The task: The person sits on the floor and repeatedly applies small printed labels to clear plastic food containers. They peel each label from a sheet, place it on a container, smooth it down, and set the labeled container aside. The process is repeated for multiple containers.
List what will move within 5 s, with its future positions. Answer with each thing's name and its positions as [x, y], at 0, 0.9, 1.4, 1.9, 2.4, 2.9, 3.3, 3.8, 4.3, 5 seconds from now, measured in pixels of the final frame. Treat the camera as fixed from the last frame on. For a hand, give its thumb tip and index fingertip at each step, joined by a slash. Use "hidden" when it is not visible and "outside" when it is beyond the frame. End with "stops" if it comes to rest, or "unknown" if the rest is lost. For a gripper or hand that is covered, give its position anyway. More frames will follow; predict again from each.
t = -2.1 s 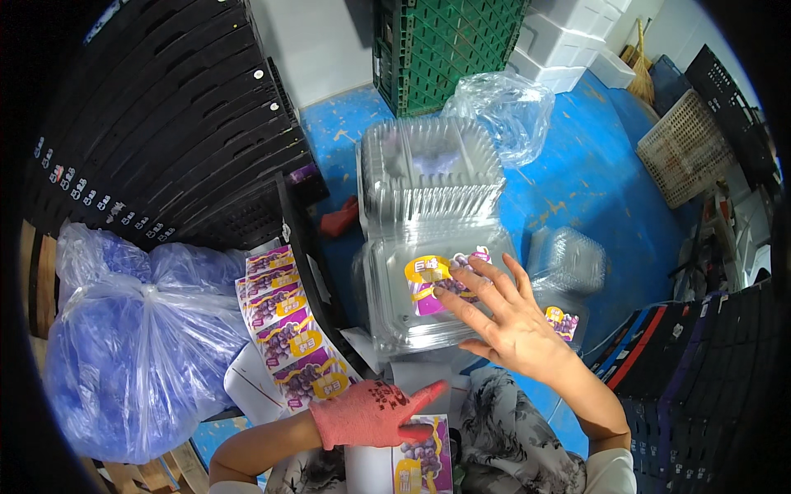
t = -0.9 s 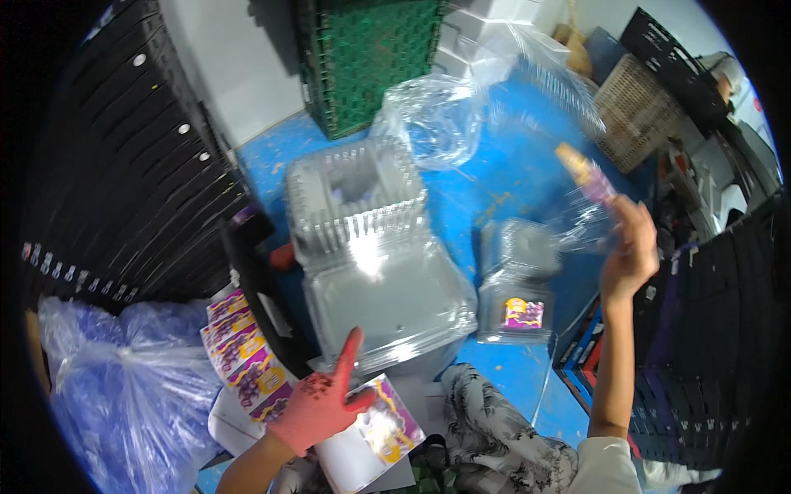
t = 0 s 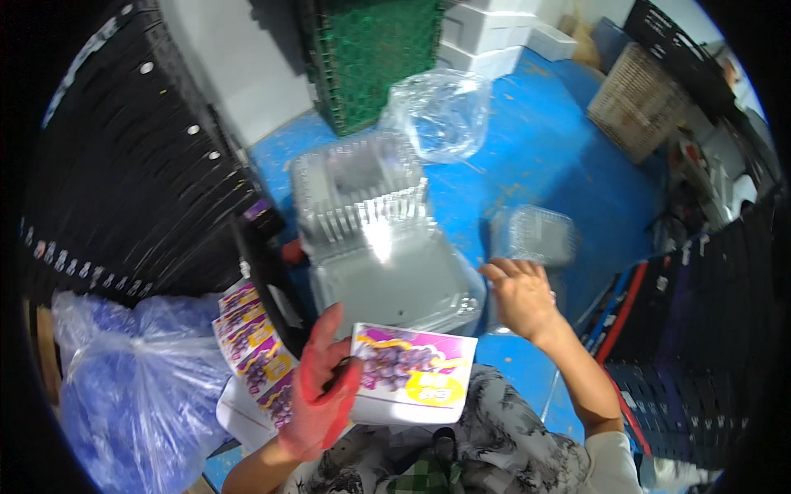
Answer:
clear plastic clamshell container: [529, 266] [510, 276] stops
short label backing sheet: [412, 375] [416, 395] [412, 406] [411, 408] [410, 407] [408, 407] [408, 402] [406, 414] [403, 397] [411, 405]
purple and yellow grape label: [412, 367] [419, 380] [412, 385] [411, 386] [411, 385] [406, 393] [408, 387] [411, 392] [444, 277] [397, 289]
left hand: [355, 369]/[332, 306] [384, 383]/[371, 323] [383, 391]/[379, 334] [383, 386]/[383, 337] [379, 386]/[377, 334] [376, 374]/[356, 321] [381, 390]/[371, 332] [383, 386]/[377, 337] [407, 426]/[414, 399] [414, 369]/[414, 338]
right hand: [503, 294]/[487, 264] [411, 354]/[402, 342] [406, 364]/[403, 356] [409, 367]/[404, 359] [409, 364]/[402, 355] [408, 379]/[396, 364] [407, 377]/[392, 365] [415, 396]/[411, 391] [471, 276]/[473, 264] [421, 284]/[433, 287]

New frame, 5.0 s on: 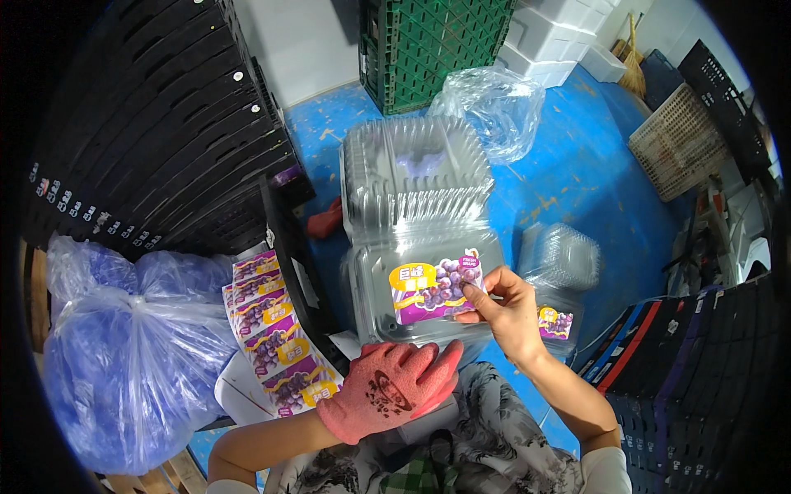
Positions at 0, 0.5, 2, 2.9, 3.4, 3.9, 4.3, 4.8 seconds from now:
clear plastic clamshell container: [420, 236] [420, 236] [422, 213] [566, 276] [557, 285] [557, 292] stops
purple and yellow grape label: [436, 288] [436, 279] [440, 234] [576, 307] [557, 319] [553, 326] stops
long sheet of grape labels: [274, 340] [274, 340] [274, 340] [274, 340] [290, 357] [257, 368] [299, 336] [301, 335]
left hand: [447, 376]/[455, 346] [445, 352]/[443, 299] [415, 356]/[417, 319] [237, 355]/[212, 327] [273, 374]/[235, 343] [231, 366]/[203, 327] [338, 377]/[322, 317] [358, 388]/[350, 348]
right hand: [466, 288]/[477, 294] [464, 297]/[481, 296] [529, 261]/[516, 235] [596, 331]/[595, 319] [583, 344]/[577, 319] [572, 286]/[573, 260] [356, 395]/[337, 357] [375, 372]/[362, 362]

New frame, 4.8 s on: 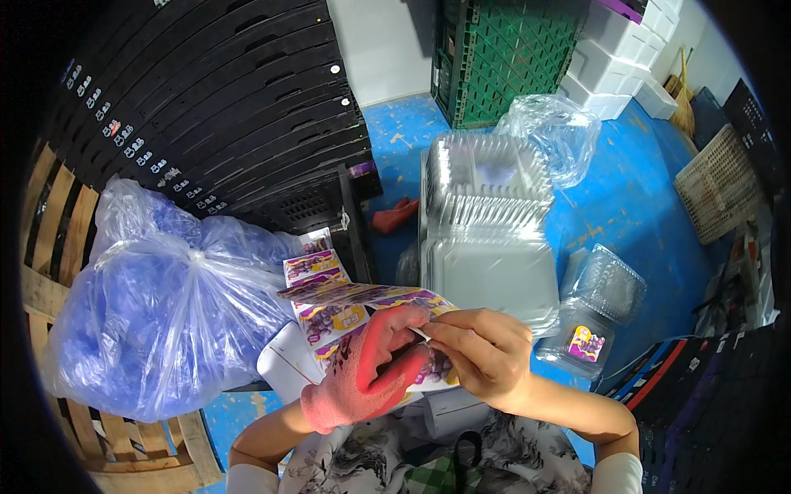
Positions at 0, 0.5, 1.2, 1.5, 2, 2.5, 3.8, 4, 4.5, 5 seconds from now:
long sheet of grape labels: [374, 304] [373, 308] [373, 303] [370, 304] [378, 324] [338, 328] [353, 333] [352, 335] [358, 345] [365, 368]
purple and yellow grape label: [434, 368] [429, 374] [431, 369] [431, 369] [473, 363] [513, 283] [493, 283] [495, 280] [495, 280] [500, 265]
left hand: [421, 357]/[424, 317] [400, 336]/[410, 317] [394, 325]/[402, 313] [392, 327]/[402, 313] [351, 317]/[340, 309] [333, 357]/[349, 343] [416, 370]/[406, 311] [412, 392]/[407, 339] [436, 405]/[453, 359] [459, 350]/[459, 293]
right hand: [441, 343]/[435, 329] [438, 347]/[430, 335] [428, 347]/[416, 327] [439, 356]/[418, 334] [503, 370]/[511, 364] [540, 286]/[541, 290] [505, 347]/[491, 300] [507, 346]/[493, 301] [519, 328]/[502, 299] [511, 327]/[505, 288]

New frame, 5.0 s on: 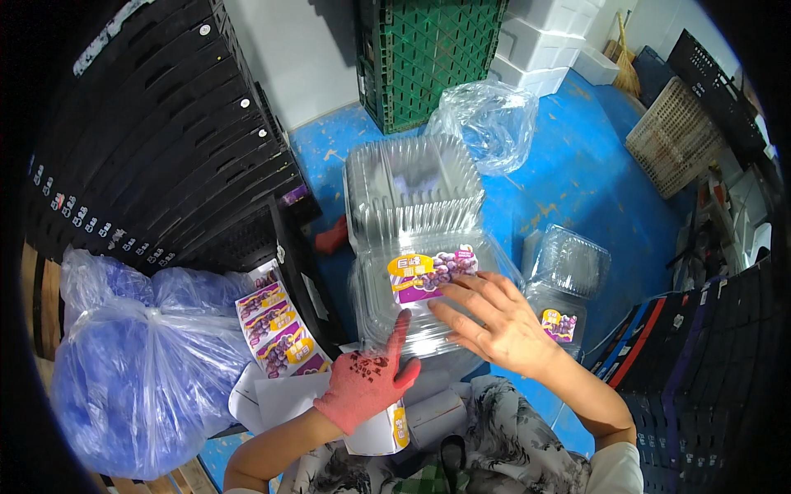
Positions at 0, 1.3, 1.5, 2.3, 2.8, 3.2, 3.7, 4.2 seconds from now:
clear plastic clamshell container: [423, 243] [561, 296] [562, 289] [554, 297] stops
long sheet of grape labels: [324, 398] [290, 402] [262, 358] [360, 398] [367, 411] [364, 399] [343, 396] [316, 330]
purple and yellow grape label: [433, 275] [559, 327] stops
purple and yellow grape label: hidden hidden hidden [384, 406] [386, 414] [388, 408] [393, 403] [449, 284]
left hand: [413, 365]/[400, 309] [215, 364]/[190, 307] [196, 410]/[162, 337] [349, 394]/[318, 348] [347, 386]/[350, 370] [359, 390]/[359, 371] [305, 362]/[312, 346] [278, 404]/[280, 358]
right hand: [458, 336]/[441, 299] [569, 368]/[576, 323] [561, 322]/[581, 285] [369, 386]/[363, 363] [376, 387]/[377, 378] [390, 384]/[386, 376] [436, 420]/[438, 415] [479, 286]/[491, 291]

